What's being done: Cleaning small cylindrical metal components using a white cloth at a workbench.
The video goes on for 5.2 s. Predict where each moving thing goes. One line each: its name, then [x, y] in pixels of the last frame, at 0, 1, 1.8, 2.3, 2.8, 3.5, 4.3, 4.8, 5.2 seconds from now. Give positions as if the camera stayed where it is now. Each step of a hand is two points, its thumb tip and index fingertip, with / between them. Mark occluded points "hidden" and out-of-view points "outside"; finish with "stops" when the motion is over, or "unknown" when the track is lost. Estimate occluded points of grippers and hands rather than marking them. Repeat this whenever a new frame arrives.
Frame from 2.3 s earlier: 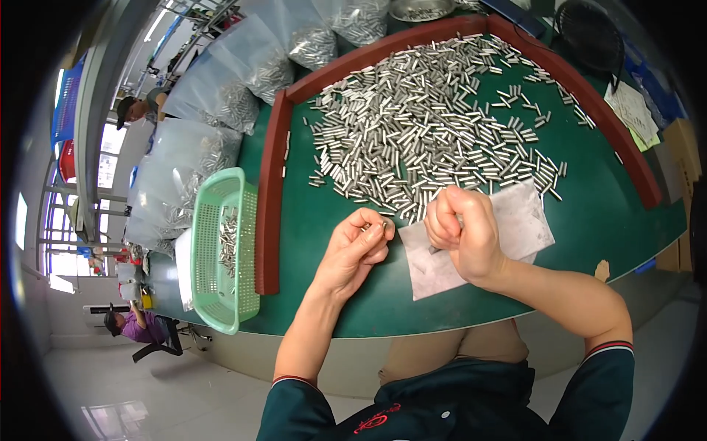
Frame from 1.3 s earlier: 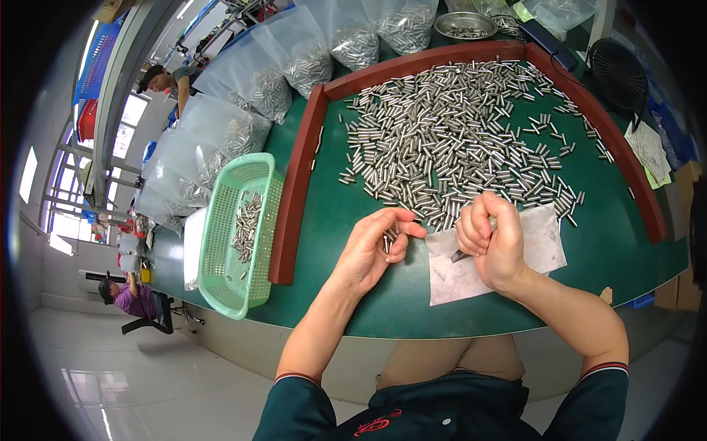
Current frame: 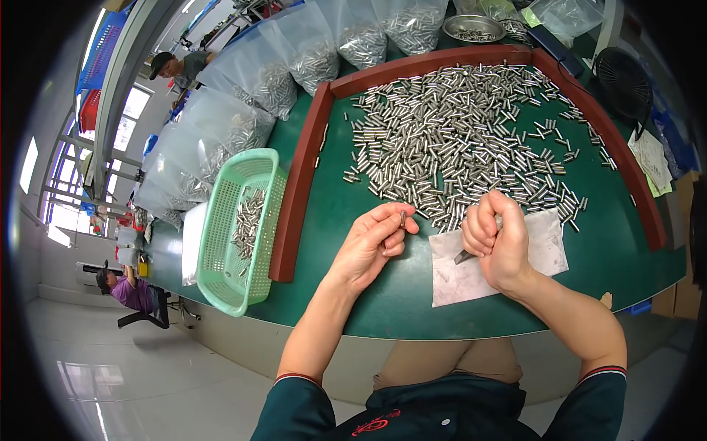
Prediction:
handful of small metal cylinders: [383, 243] hidden hidden hidden hidden hidden hidden hidden [383, 226]
small metal cylinder: hidden hidden [448, 259] [449, 260] [449, 261] [419, 240] hidden hidden hidden
small metal cylinder: hidden hidden hidden hidden hidden hidden [394, 204] [389, 213] [406, 220]
left hand: [396, 213]/[410, 211] [395, 215]/[398, 228] [440, 266]/[435, 262] [441, 267]/[436, 265] [441, 268]/[436, 266] [411, 238]/[414, 240] [392, 211]/[388, 204] [381, 206]/[383, 211] [403, 224]/[407, 222]

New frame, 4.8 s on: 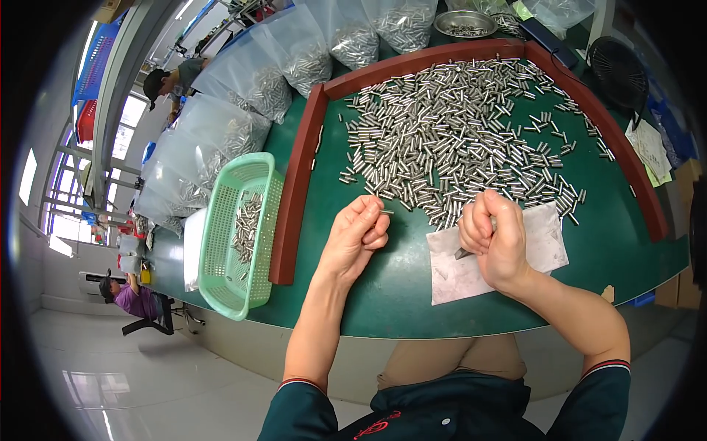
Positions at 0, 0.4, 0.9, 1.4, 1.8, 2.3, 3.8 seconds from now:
handful of small metal cylinders: hidden [380, 225] [401, 254] hidden hidden hidden hidden
small metal cylinder: [386, 212] [403, 218] [431, 246] [449, 263] [449, 263] [449, 264] hidden
left hand: [378, 205]/[380, 210] [400, 223]/[405, 220] [428, 252]/[421, 250] [444, 270]/[433, 269] [443, 270]/[433, 269] [445, 270]/[434, 270] [405, 211]/[393, 208]

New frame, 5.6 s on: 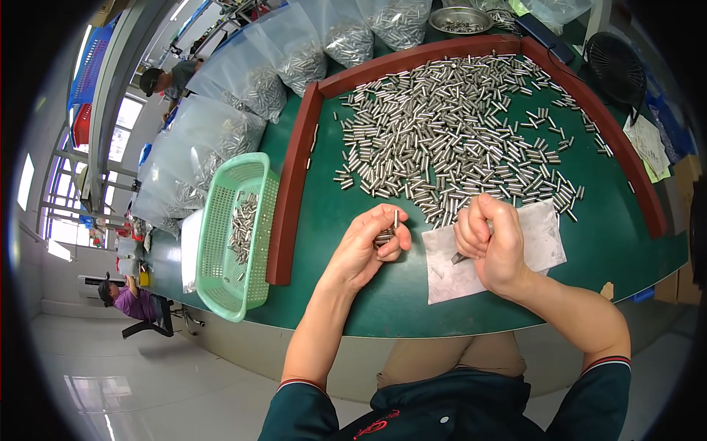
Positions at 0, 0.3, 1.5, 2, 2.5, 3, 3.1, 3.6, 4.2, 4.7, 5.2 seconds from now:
small metal cylinder: hidden hidden hidden hidden [373, 194] [380, 202] [406, 225] [443, 263] stops
left hand: [392, 215]/[402, 220] [385, 213]/[397, 217] [345, 194]/[343, 186] [348, 192]/[348, 186] [370, 199]/[371, 192] [381, 208]/[381, 201] [407, 231]/[404, 224] [440, 268]/[437, 263] stops

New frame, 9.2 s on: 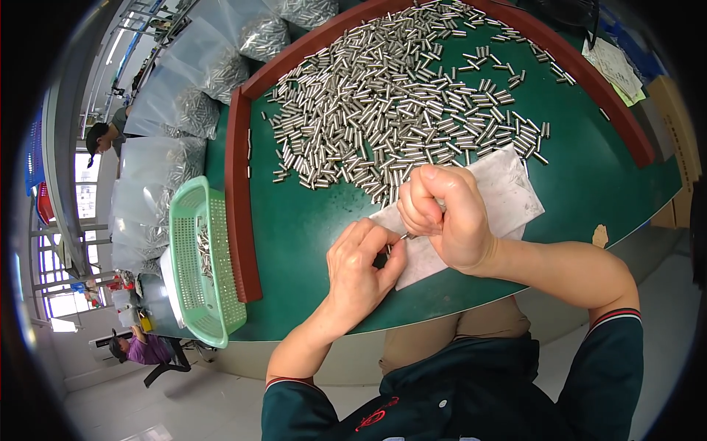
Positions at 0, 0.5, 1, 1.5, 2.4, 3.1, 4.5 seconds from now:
small metal cylinder: [402, 237] [390, 230] [377, 222] [362, 214] hidden hidden hidden
small metal cylinder: hidden hidden hidden hidden [322, 184] [349, 195] hidden
left hand: [395, 245]/[389, 247] [395, 246]/[393, 245] [395, 241]/[391, 240] [350, 215]/[362, 221] [315, 190]/[311, 184] [349, 205]/[345, 195] [332, 197]/[338, 193]
right hand: [421, 169]/[440, 216] [411, 200]/[429, 233] [401, 196]/[423, 233] [418, 176]/[438, 219] [418, 167]/[439, 211] [417, 166]/[438, 209] unknown

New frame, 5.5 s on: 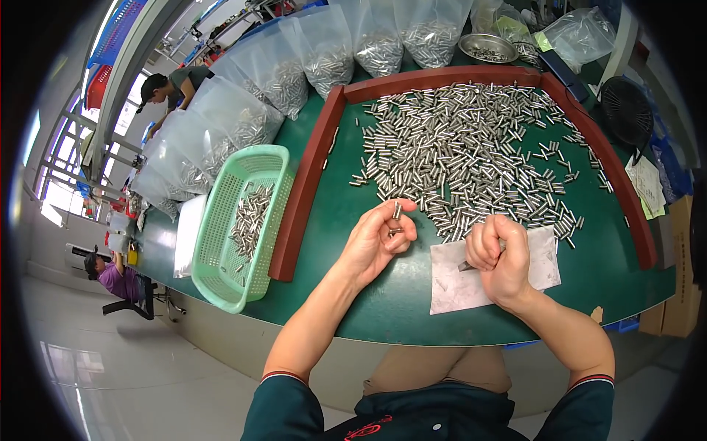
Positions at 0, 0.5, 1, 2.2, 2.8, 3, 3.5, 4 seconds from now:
small metal cylinder: hidden hidden [384, 208] [448, 266] [453, 270] [451, 270] [451, 271] [434, 250]
left hand: [389, 204]/[408, 209] [374, 196]/[371, 199] [380, 214]/[370, 208] [441, 271]/[435, 267] [445, 276]/[439, 272] [443, 276]/[437, 273] [445, 275]/[439, 274] [432, 252]/[433, 255]

